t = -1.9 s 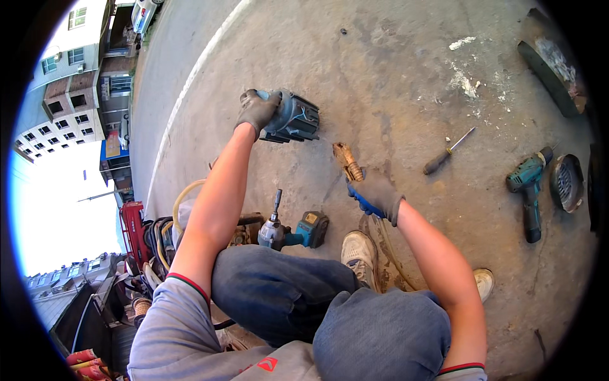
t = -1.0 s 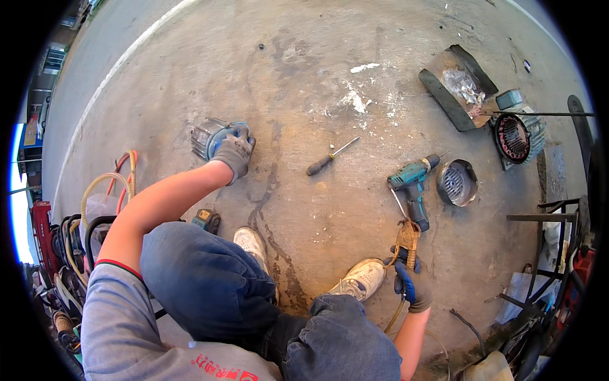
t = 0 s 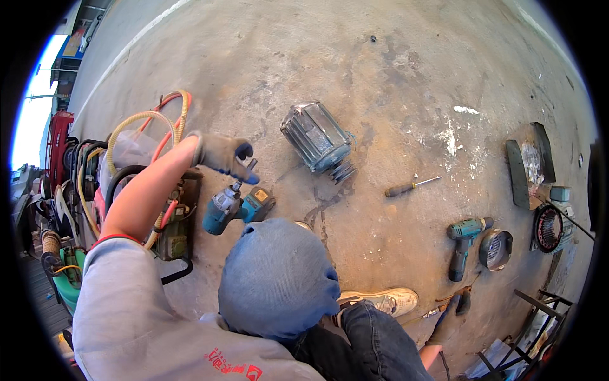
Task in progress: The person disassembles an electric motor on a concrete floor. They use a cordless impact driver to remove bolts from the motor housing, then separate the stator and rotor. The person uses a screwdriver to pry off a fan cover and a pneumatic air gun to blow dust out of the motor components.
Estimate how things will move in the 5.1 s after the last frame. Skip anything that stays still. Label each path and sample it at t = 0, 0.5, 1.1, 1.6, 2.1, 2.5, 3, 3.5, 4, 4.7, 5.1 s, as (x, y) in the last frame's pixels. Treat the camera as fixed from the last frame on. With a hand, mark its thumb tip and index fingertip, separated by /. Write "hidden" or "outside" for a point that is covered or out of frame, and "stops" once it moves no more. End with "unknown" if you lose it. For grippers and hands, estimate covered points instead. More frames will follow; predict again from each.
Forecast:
teal cordless impact driver with socket: (236, 209) (278, 198) (381, 222) (358, 218) (356, 216) (355, 214) (353, 216) (355, 216) (359, 218) (334, 245) (330, 244)
orange welding electrode holder: (447, 305) (445, 288) stops
left hand: (254, 183)/(245, 154) (292, 183)/(282, 167) (318, 116)/(313, 114) (344, 160)/(354, 139) (345, 158)/(352, 144) (346, 157)/(352, 139) (346, 159)/(347, 137) (347, 160)/(348, 137) (344, 158)/(350, 145) (303, 181)/(306, 180) (319, 177)/(323, 181)
right hand: (458, 296)/(466, 292) (303, 238)/(314, 193) (391, 201)/(377, 201) (370, 195)/(352, 201) (369, 189)/(349, 194) (366, 189)/(348, 191) (366, 190)/(349, 193) (367, 191)/(350, 194) (371, 195)/(352, 198) (344, 216)/(325, 223) (341, 214)/(322, 221)

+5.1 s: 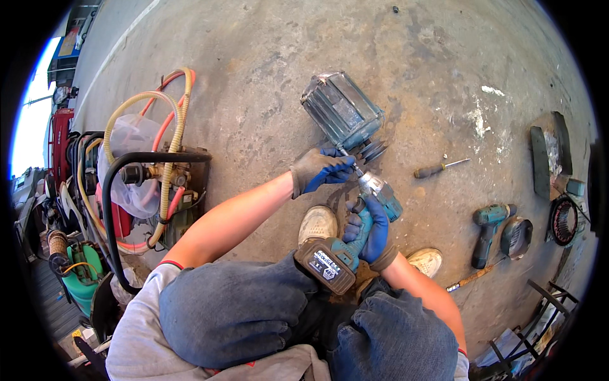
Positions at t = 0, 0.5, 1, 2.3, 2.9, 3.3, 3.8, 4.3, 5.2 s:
teal cordless impact driver with socket: (360, 231) (356, 228) (363, 229) (361, 229) (370, 232) (375, 238) (376, 238) (381, 236) (395, 234)
left hand: (347, 156)/(350, 160) (354, 152)/(357, 160) (355, 157)/(360, 159) (354, 153)/(357, 158) (347, 150)/(354, 158) (333, 156)/(344, 163) (330, 151)/(341, 153) (343, 153)/(352, 160) (307, 176)/(305, 165)
right hand: (371, 198)/(351, 204) (371, 196)/(348, 203) (383, 195)/(358, 207) (374, 200)/(356, 207) (379, 204)/(360, 210) (382, 212)/(363, 219) (383, 211)/(362, 220) (386, 213)/(366, 218) (406, 212)/(384, 214)

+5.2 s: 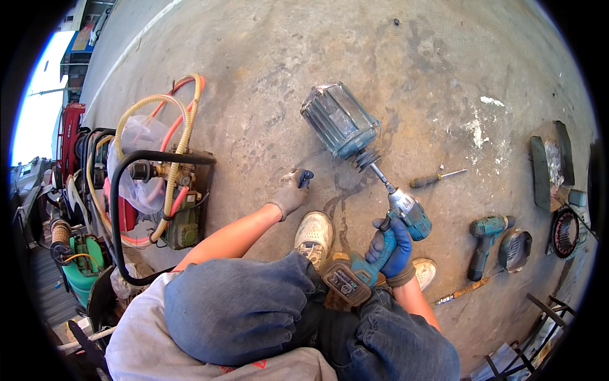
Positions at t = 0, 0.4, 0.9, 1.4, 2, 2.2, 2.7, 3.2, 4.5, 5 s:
blue finned electric motor: (341, 121) (341, 121) (338, 118) (323, 92) (332, 97) stops
teal cordless impact driver with socket: (386, 242) (393, 238) (392, 237) (388, 196) (395, 172) (395, 167) (414, 144) (424, 135) (416, 146) (419, 149)
left hand: (306, 183)/(305, 174) (321, 172)/(345, 128) (333, 157)/(373, 133) (318, 112)/(330, 60) (317, 117)/(348, 75) stops
right hand: (399, 221)/(377, 222) (406, 217)/(386, 217) (402, 216)/(384, 219) (393, 173)/(377, 181) (397, 143)/(383, 156) (395, 137)/(382, 152) (395, 129)/(400, 139) (396, 119)/(404, 128) (393, 125)/(397, 137) (398, 127)/(402, 141)

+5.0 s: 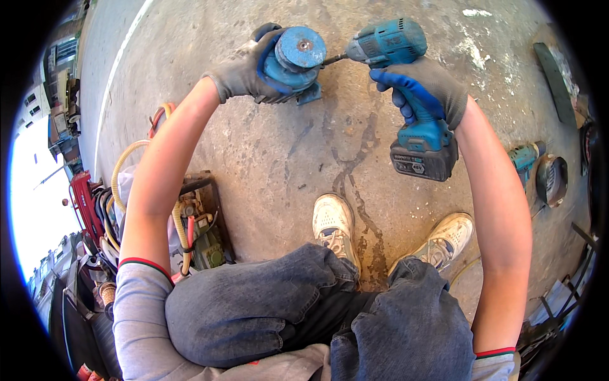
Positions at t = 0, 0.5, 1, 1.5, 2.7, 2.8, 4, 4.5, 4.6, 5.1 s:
blue finned electric motor: (291, 67) (292, 67) (300, 67) (300, 70) (290, 74) (294, 76) (302, 99) (305, 100) stops
teal cordless impact driver with socket: (411, 92) (414, 103) (423, 171) (409, 183) (412, 182) (413, 182) (404, 160) (394, 158) (395, 161) (394, 153)
left hand: (286, 95)/(295, 36) (282, 96)/(300, 41) (297, 92)/(301, 33) (301, 94)/(302, 37) (273, 27)/(264, 47) (267, 34)/(263, 54) (310, 38)/(292, 33) (317, 62)/(305, 63) stops
right hand: (375, 74)/(388, 89) (387, 79)/(389, 95) (417, 147)/(406, 154) (382, 142)/(395, 133) (416, 177)/(431, 179) (412, 177)/(428, 177) (405, 132)/(395, 142) (392, 124)/(378, 143) (397, 124)/(378, 144) (389, 130)/(375, 136)

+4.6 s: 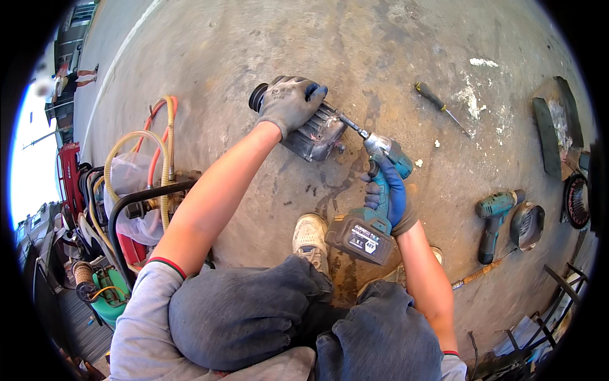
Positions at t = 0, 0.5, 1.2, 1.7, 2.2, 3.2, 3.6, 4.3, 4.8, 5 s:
teal cordless impact driver with socket: (379, 193) (378, 186) (378, 190) (381, 191) (384, 195) (363, 226) (360, 224) (375, 204) stops
right hand: (386, 160)/(366, 175) (378, 166)/(364, 168) (378, 166)/(365, 171) (381, 168)/(367, 172) (386, 170)/(369, 172) (362, 200)/(346, 205) (357, 199)/(344, 205) (370, 179)/(358, 187) stops

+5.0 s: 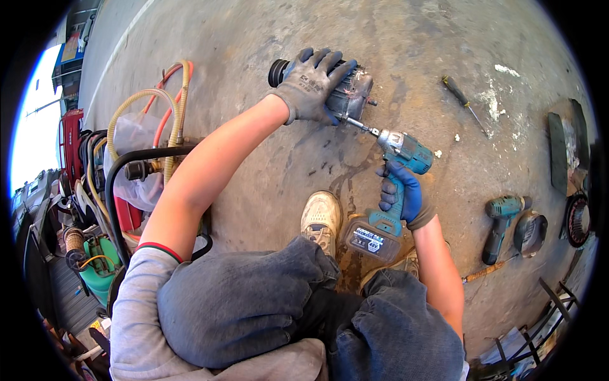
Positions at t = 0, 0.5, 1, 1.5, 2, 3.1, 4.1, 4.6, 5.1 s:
teal cordless impact driver with socket: (396, 188) (398, 192) (415, 202) (410, 205) (411, 203) (406, 196) stops
small metal bolt: hidden hidden hidden hidden hidden (314, 151) (346, 162) (347, 177) (355, 189)
left hand: (332, 116)/(351, 61) (342, 129)/(355, 112) (346, 124)/(350, 118) (348, 124)/(354, 114) (348, 125)/(353, 116) (317, 160)/(319, 148) (334, 153)/(340, 156) (344, 168)/(352, 179) (348, 182)/(358, 187)
right hand: (395, 162)/(380, 171) (398, 165)/(384, 174) (418, 176)/(403, 178) (410, 180)/(398, 182) (411, 191)/(418, 199) (389, 177)/(402, 175) (351, 161)/(351, 156) (350, 182)/(353, 173) (358, 189)/(359, 180)

